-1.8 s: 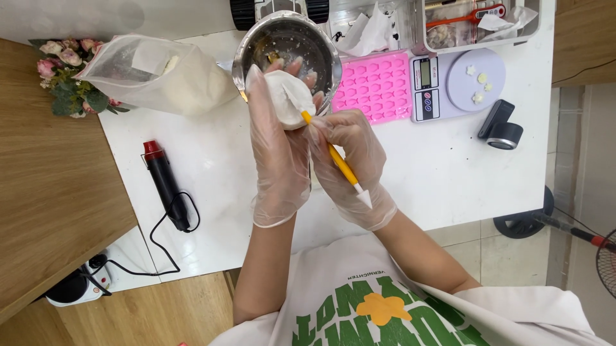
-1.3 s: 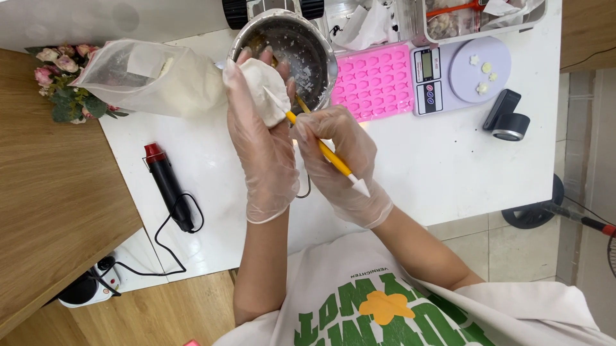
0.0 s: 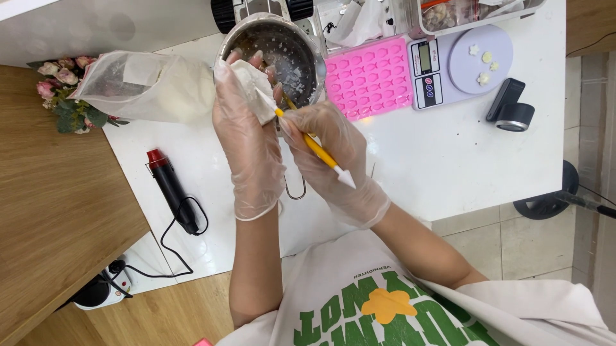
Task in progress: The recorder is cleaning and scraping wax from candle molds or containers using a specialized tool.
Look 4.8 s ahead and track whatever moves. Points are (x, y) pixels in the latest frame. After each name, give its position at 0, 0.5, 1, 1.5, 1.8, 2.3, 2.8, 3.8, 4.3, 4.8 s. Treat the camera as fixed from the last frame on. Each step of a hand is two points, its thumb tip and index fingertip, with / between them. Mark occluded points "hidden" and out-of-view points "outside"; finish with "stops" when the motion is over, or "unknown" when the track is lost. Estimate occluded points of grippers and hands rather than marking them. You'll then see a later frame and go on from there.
white silicone candle mold: (254, 91) (256, 94) (251, 90) (254, 91) (253, 92) (255, 94) (238, 89) (239, 74) (242, 79) (235, 82)
yellow sculpting tool with white tips: (308, 140) (301, 118) (313, 134) (310, 128) (312, 130) (307, 119) (319, 121) (319, 124) (306, 120) (313, 131)
left hand: (223, 71)/(239, 50) (227, 75)/(246, 54) (223, 70)/(235, 44) (230, 71)/(241, 45) (234, 74)/(241, 44) (228, 70)/(248, 49) (252, 76)/(257, 73) (258, 55)/(243, 41) (238, 45)/(249, 55) (234, 48)/(243, 59)
right hand: (286, 119)/(293, 129) (281, 106)/(287, 110) (288, 124)/(295, 123) (287, 114)/(294, 120) (287, 118)/(293, 121) (285, 108)/(291, 110) (292, 107)/(293, 110) (299, 112)/(306, 115) (285, 110)/(296, 111) (294, 122)/(302, 121)

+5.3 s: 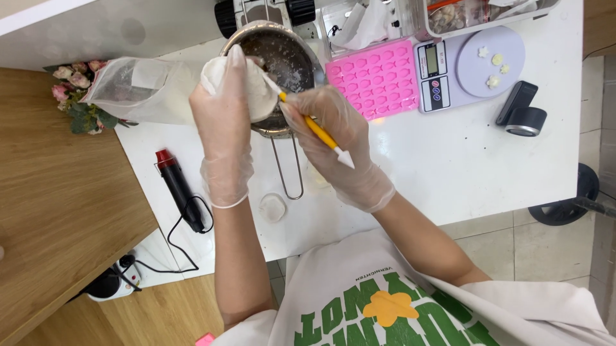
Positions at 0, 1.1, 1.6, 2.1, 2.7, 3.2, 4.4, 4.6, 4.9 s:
white silicone candle mold: (241, 87) (237, 90) (235, 93) (235, 99) (222, 82) (232, 88) (252, 98) stops
yellow sculpting tool with white tips: (308, 120) (303, 142) (298, 127) (299, 134) (314, 119) (330, 99) (314, 132) (314, 128) (310, 125)
left hand: (238, 56)/(253, 63) (225, 57)/(244, 58) (226, 62)/(241, 63) (232, 70)/(242, 70) (234, 64)/(234, 46) (214, 71)/(229, 48) (223, 69)/(263, 62) (223, 65)/(260, 53) (226, 60)/(263, 71)
right hand: (288, 107)/(292, 105) (285, 125)/(294, 131) (279, 110)/(289, 120) (281, 124)/(284, 124) (292, 121)/(296, 115) (304, 99)/(311, 91) (291, 120)/(299, 118) (292, 120)/(299, 118) (289, 116)/(295, 118)

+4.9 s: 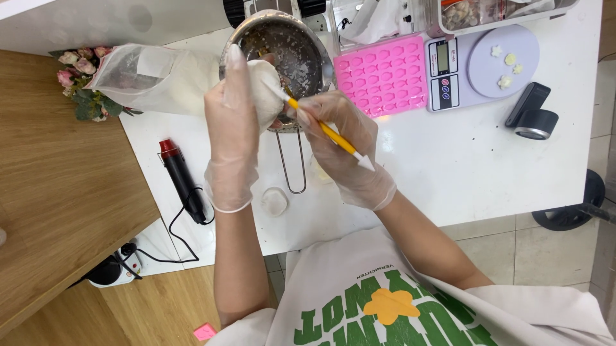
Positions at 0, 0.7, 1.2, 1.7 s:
yellow sculpting tool with white tips: (319, 124) (314, 121) (321, 117) (329, 105)
left hand: (237, 55)/(273, 67) (240, 55)/(275, 80) (248, 57)/(274, 89) (266, 60)/(266, 75)
right hand: (298, 114)/(303, 116) (296, 112)/(303, 118) (299, 110)/(302, 110) (307, 98)/(311, 96)

